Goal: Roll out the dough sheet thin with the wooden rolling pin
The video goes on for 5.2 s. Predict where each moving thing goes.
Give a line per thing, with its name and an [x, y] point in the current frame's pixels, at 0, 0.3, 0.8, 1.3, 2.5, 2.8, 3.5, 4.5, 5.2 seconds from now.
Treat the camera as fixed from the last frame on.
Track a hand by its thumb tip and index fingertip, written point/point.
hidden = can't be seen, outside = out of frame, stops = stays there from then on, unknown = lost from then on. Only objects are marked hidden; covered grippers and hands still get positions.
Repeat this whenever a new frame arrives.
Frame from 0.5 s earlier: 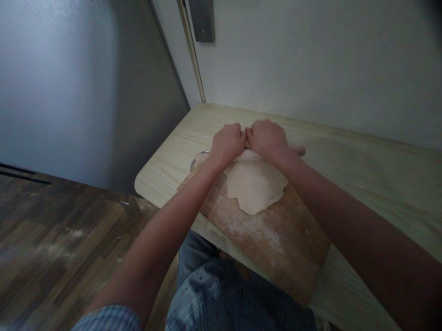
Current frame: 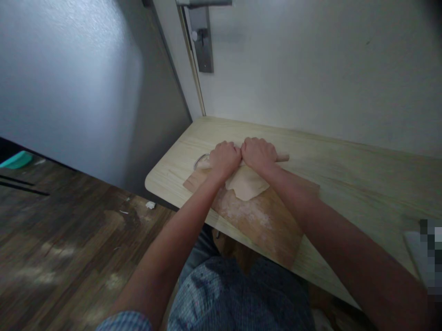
wooden rolling pin: [242, 160] [244, 167] [245, 177] [244, 167] [241, 157] [241, 158] [242, 162] stops
left hand: [235, 147]/[233, 151] [240, 157]/[236, 162] [243, 176]/[235, 163] [239, 156]/[236, 154] [232, 144]/[227, 146] [231, 148]/[228, 149] [228, 149]/[223, 144] [223, 150]/[221, 141] [217, 147]/[216, 146]
right hand: [246, 144]/[246, 148] [246, 156]/[246, 160] [249, 176]/[248, 165] [246, 155]/[246, 159] [245, 142]/[247, 145] [246, 147]/[247, 148] [252, 153]/[251, 148] [259, 150]/[257, 141] [264, 148]/[264, 141]

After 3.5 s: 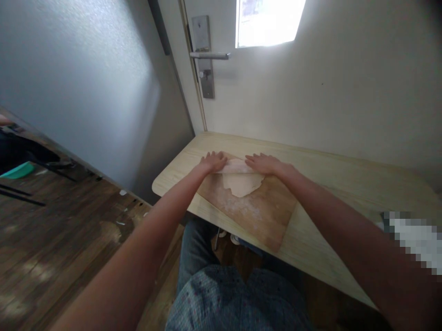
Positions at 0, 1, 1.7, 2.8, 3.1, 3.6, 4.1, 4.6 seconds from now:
wooden rolling pin: [238, 169] [240, 172] [240, 170] [246, 172] [246, 175] [245, 174] [244, 169] [246, 170]
left hand: [227, 158]/[222, 154] [222, 158]/[220, 152] [218, 156]/[216, 156] [225, 164]/[222, 167] [224, 166]/[224, 162] [226, 161]/[226, 150] [226, 152]/[224, 147] [226, 156]/[223, 156]
right hand: [246, 161]/[246, 157] [252, 159]/[251, 152] [257, 157]/[257, 152] [268, 166]/[267, 166] [266, 169]/[264, 168] [263, 164]/[261, 155] [262, 155]/[265, 144] [266, 159]/[267, 151]

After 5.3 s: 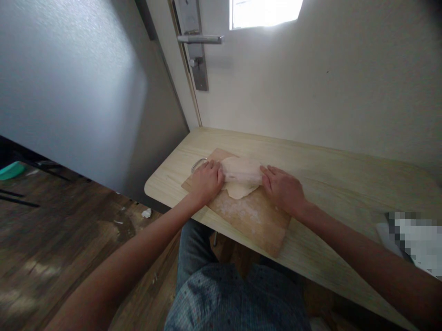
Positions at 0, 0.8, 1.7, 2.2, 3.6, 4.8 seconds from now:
wooden rolling pin: [242, 177] [242, 172] [242, 164] [241, 161] [240, 168] [241, 161]
left hand: [221, 169]/[219, 169] [223, 160]/[224, 156] [222, 150]/[219, 144] [220, 147]/[218, 149] [217, 160]/[215, 153] [219, 148]/[218, 147]
right hand: [264, 176]/[261, 169] [261, 162]/[257, 158] [259, 152]/[256, 147] [262, 147]/[260, 145] [261, 161]/[262, 169] [259, 153]/[257, 150]

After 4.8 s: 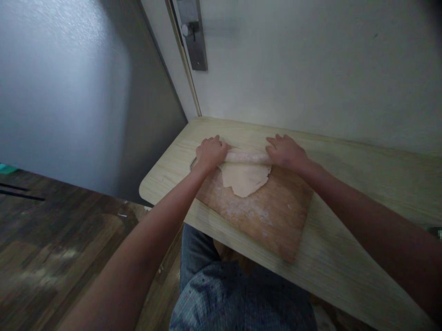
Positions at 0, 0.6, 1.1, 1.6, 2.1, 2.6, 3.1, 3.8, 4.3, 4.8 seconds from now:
wooden rolling pin: [247, 157] [246, 166] [245, 166] [245, 159] [245, 159] [242, 159] [262, 144] [267, 144] [266, 146] [266, 149]
pale dough sheet: [245, 174] [245, 174] [245, 174] [245, 174] [245, 174] [245, 174] [245, 174] [249, 174] [251, 180] [252, 190]
left hand: [222, 143]/[220, 141] [220, 158]/[217, 154] [221, 155]/[219, 146] [222, 143]/[218, 135] [221, 147]/[219, 151] [213, 147]/[214, 144] [215, 160]/[214, 162] [235, 161]/[231, 159] [244, 171]/[238, 159] [243, 177]/[239, 170]
right hand: [268, 149]/[265, 144] [270, 163]/[268, 155] [269, 159]/[264, 157] [267, 148]/[262, 147] [270, 152]/[268, 158] [263, 163]/[267, 162] [280, 160]/[279, 166] [285, 159]/[282, 167] stops

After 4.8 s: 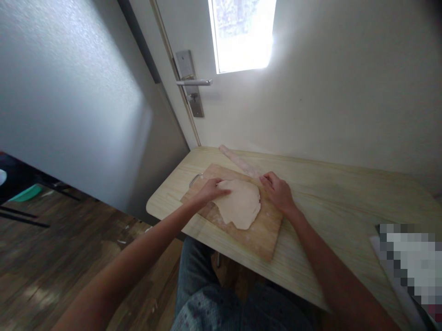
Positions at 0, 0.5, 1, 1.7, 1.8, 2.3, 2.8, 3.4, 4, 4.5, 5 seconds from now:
wooden rolling pin: [248, 169] [235, 179] [238, 199] [236, 195] [237, 195] [239, 192] [238, 199] [239, 201] [240, 195] [239, 196] [238, 203]
left hand: [231, 192]/[229, 187] [202, 171]/[202, 171] [222, 196]/[218, 202] [217, 177]/[219, 175] [218, 174]/[219, 174] [216, 176]/[217, 179] [216, 187]/[217, 184] [216, 186]/[220, 178] [218, 180]/[220, 167] [216, 185]/[217, 173] [215, 195]/[218, 182]
right hand: [261, 177]/[262, 182] [256, 189]/[256, 188] [254, 197]/[261, 201] [251, 185]/[251, 175] [252, 182]/[253, 173] [259, 179]/[259, 172] [262, 192]/[258, 182] [264, 194]/[257, 183] [260, 182]/[255, 172] [262, 188]/[257, 177] [260, 201]/[257, 186]

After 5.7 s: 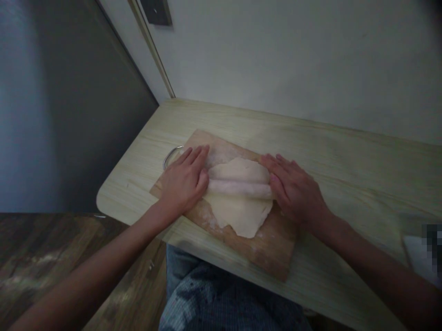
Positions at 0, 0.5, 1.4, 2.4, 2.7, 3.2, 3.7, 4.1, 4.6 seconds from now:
wooden rolling pin: [238, 188] [237, 175] [236, 174] [237, 178] [237, 180] [236, 181] [236, 176] [235, 195] [236, 187]
left hand: [203, 170]/[208, 148] [207, 155]/[208, 140] [197, 157]/[193, 150] [198, 158]/[193, 146] [196, 159]/[190, 148] [196, 158]/[190, 151] [197, 158]/[193, 149] [192, 190]/[192, 173] [195, 173]/[198, 157]
right hand: [272, 176]/[259, 160] [265, 160]/[260, 148] [273, 165]/[271, 149] [275, 168]/[271, 170] [274, 168]/[272, 171] [276, 167]/[272, 171] [277, 168]/[270, 161] [274, 202]/[268, 183] [274, 181]/[264, 166]

